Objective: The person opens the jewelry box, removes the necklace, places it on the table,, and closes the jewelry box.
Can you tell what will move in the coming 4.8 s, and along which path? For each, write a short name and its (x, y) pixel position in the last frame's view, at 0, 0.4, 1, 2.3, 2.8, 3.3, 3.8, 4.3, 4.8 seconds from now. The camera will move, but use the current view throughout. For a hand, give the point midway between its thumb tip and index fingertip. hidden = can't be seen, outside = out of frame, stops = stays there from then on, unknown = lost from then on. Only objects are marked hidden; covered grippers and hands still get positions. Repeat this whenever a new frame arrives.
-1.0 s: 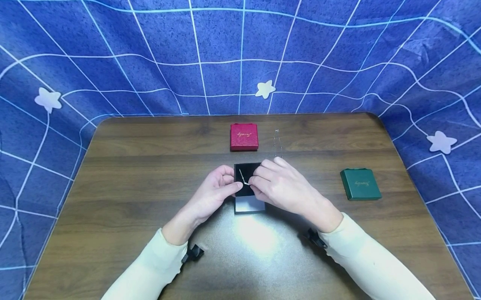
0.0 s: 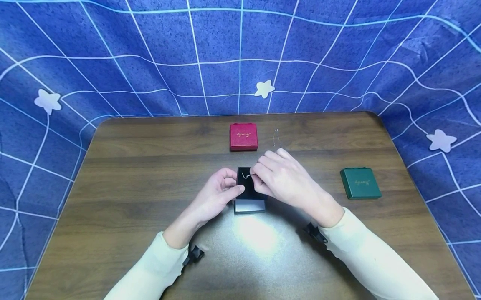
black foam jewelry pad: (247, 183) (252, 186) (253, 188) (255, 189) (254, 190) (255, 190) (254, 188) stops
silver necklace with curved pendant: (247, 176) (246, 171) (244, 168) (243, 166) (243, 166) (244, 165) (247, 163) (254, 162) (259, 161)
right hand: (251, 173) (247, 169) (242, 166) (241, 163) (242, 163) (243, 162) (246, 161) (251, 161) (255, 158)

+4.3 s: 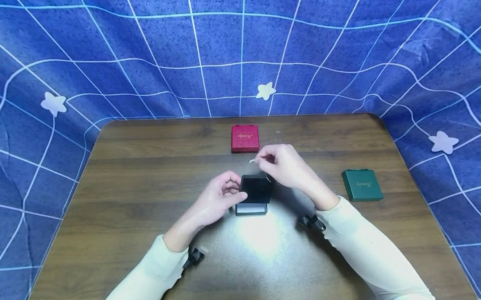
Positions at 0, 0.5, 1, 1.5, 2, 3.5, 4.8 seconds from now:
black foam jewelry pad: (256, 189) (255, 187) (253, 186) (251, 185) (250, 185) (249, 187) (248, 182)
silver necklace with curved pendant: (255, 163) (260, 162) (266, 162) (270, 160) stops
left hand: (240, 191) (239, 190) (237, 189) (235, 189) (233, 187) stops
right hand: (252, 162) (257, 160) (262, 156) (267, 153) (271, 155) (270, 153) (274, 157)

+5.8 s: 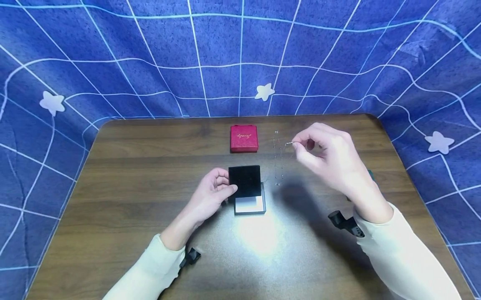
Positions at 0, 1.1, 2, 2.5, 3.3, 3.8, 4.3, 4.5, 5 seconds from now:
silver necklace with curved pendant: (282, 154) (306, 146) (309, 129) (308, 119) (299, 110) (298, 129) (297, 136) (297, 138) (297, 143)
right hand: (292, 146) (321, 135) (322, 112) (319, 101) (307, 94) (306, 116) (307, 124) (306, 128) (306, 138)

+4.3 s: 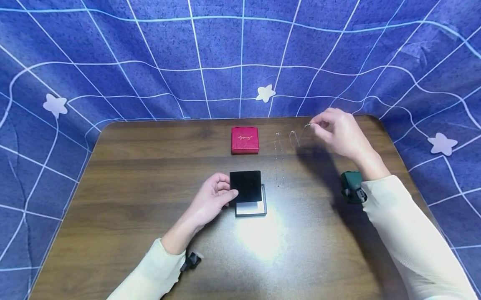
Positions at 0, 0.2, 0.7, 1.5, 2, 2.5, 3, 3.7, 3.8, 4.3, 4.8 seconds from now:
silver necklace with curved pendant: (298, 137) (298, 139) (298, 144) (297, 149) (297, 152) (298, 155) stops
right hand: (308, 125) (307, 129) (307, 139) (303, 154) (301, 164) (300, 172) (300, 179) (300, 184) (300, 185) (300, 187) (298, 182)

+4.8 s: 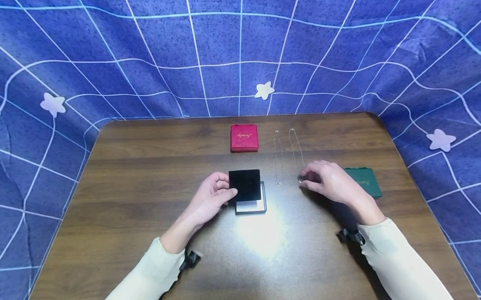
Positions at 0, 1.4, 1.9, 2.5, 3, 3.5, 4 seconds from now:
black foam jewelry pad: (244, 185) (249, 185) (250, 186) (253, 187) (258, 189) (260, 192) (260, 194)
left hand: (229, 188) (233, 188) (234, 189) (233, 185) (234, 189) (235, 197) (235, 197)
right hand: (297, 180) (260, 182) (256, 184) (261, 185) (266, 189) stops

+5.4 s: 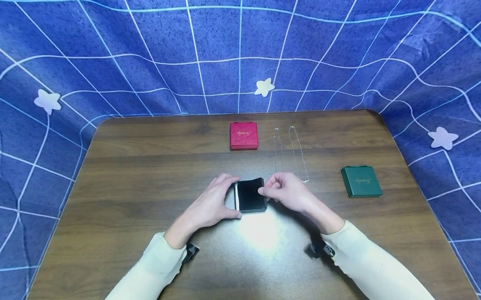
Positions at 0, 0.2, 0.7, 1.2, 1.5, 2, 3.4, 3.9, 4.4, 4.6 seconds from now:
right hand: (258, 192) (257, 192) (256, 193) (257, 194) (254, 194) (253, 194) (255, 193) (273, 186) (303, 178) (315, 176)

